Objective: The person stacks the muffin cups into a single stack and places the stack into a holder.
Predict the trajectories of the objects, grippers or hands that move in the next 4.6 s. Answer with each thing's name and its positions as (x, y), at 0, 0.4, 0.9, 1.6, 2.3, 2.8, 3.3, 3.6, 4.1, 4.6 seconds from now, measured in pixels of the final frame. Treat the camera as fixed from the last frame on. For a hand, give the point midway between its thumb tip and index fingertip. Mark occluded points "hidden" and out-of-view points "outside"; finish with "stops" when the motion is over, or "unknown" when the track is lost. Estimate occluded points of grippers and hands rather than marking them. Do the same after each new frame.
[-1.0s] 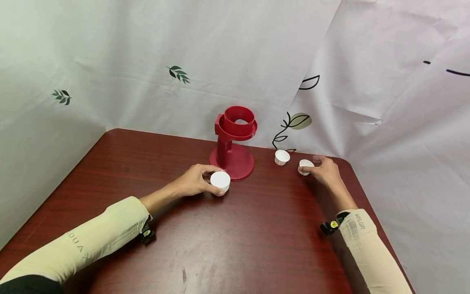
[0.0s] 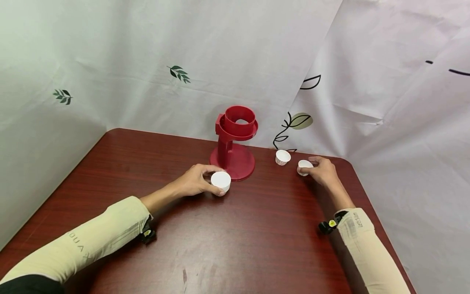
white paper muffin cup: (305, 167) (304, 167) (304, 165) (299, 162) (293, 161) (287, 163) (279, 165) (276, 166) (271, 167) (265, 170)
right hand: (302, 165) (301, 165) (300, 162) (294, 159) (288, 158) (281, 160) (275, 163) (270, 164) (265, 166) (258, 169)

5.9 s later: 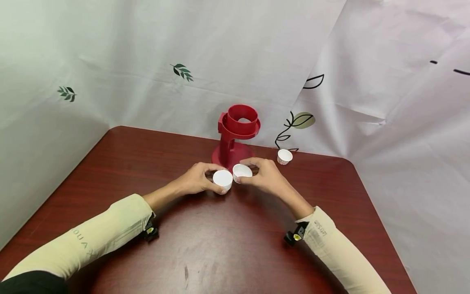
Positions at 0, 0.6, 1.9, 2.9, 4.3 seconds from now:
white paper muffin cup: (242, 173) (237, 167) (224, 176) stops
right hand: (235, 172) (229, 166) (216, 175) stops

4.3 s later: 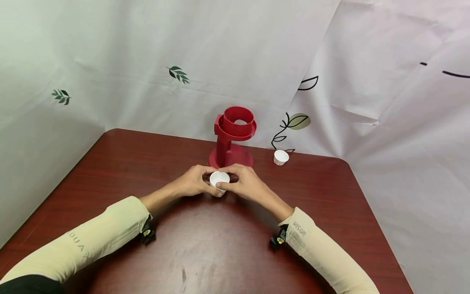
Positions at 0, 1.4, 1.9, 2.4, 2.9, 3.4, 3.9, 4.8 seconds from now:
right hand: (213, 180) (279, 155) (286, 157) (283, 157) (280, 158) (277, 158) (276, 156) (269, 153)

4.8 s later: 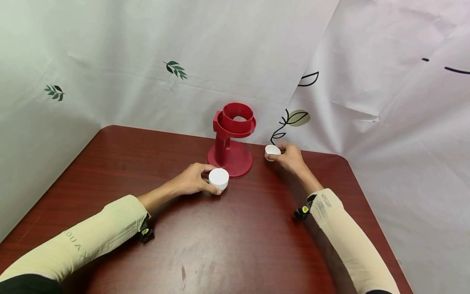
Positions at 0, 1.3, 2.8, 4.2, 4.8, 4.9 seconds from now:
white paper muffin cup: (272, 153) (263, 151) (230, 164) (220, 175) stops
right hand: (269, 150) (259, 150) (222, 164) (212, 176) stops

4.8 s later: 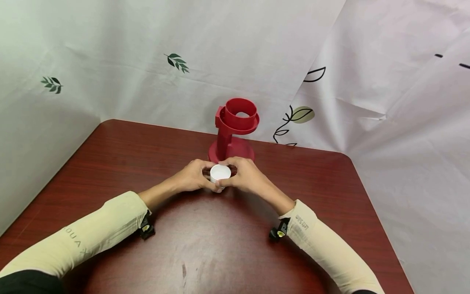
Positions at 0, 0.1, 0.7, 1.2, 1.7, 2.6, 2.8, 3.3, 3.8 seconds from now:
white paper muffin cup: (220, 179) (220, 179) (220, 178) (220, 179) (220, 178) (220, 177) (223, 172) (230, 155) (236, 134)
white paper muffin cup: (220, 176) (220, 176) (220, 176) (220, 176) (220, 176) (220, 174) (223, 169) (230, 153) (237, 130)
white paper muffin cup: (220, 174) (221, 174) (220, 173) (220, 174) (220, 174) (220, 172) (223, 168) (230, 151) (237, 129)
left hand: (218, 183) (219, 183) (219, 183) (219, 182) (217, 180) (215, 176) (218, 171) (225, 154) (231, 130)
right hand: (214, 175) (213, 176) (213, 178) (213, 177) (217, 176) (218, 176) (221, 171) (229, 155) (235, 132)

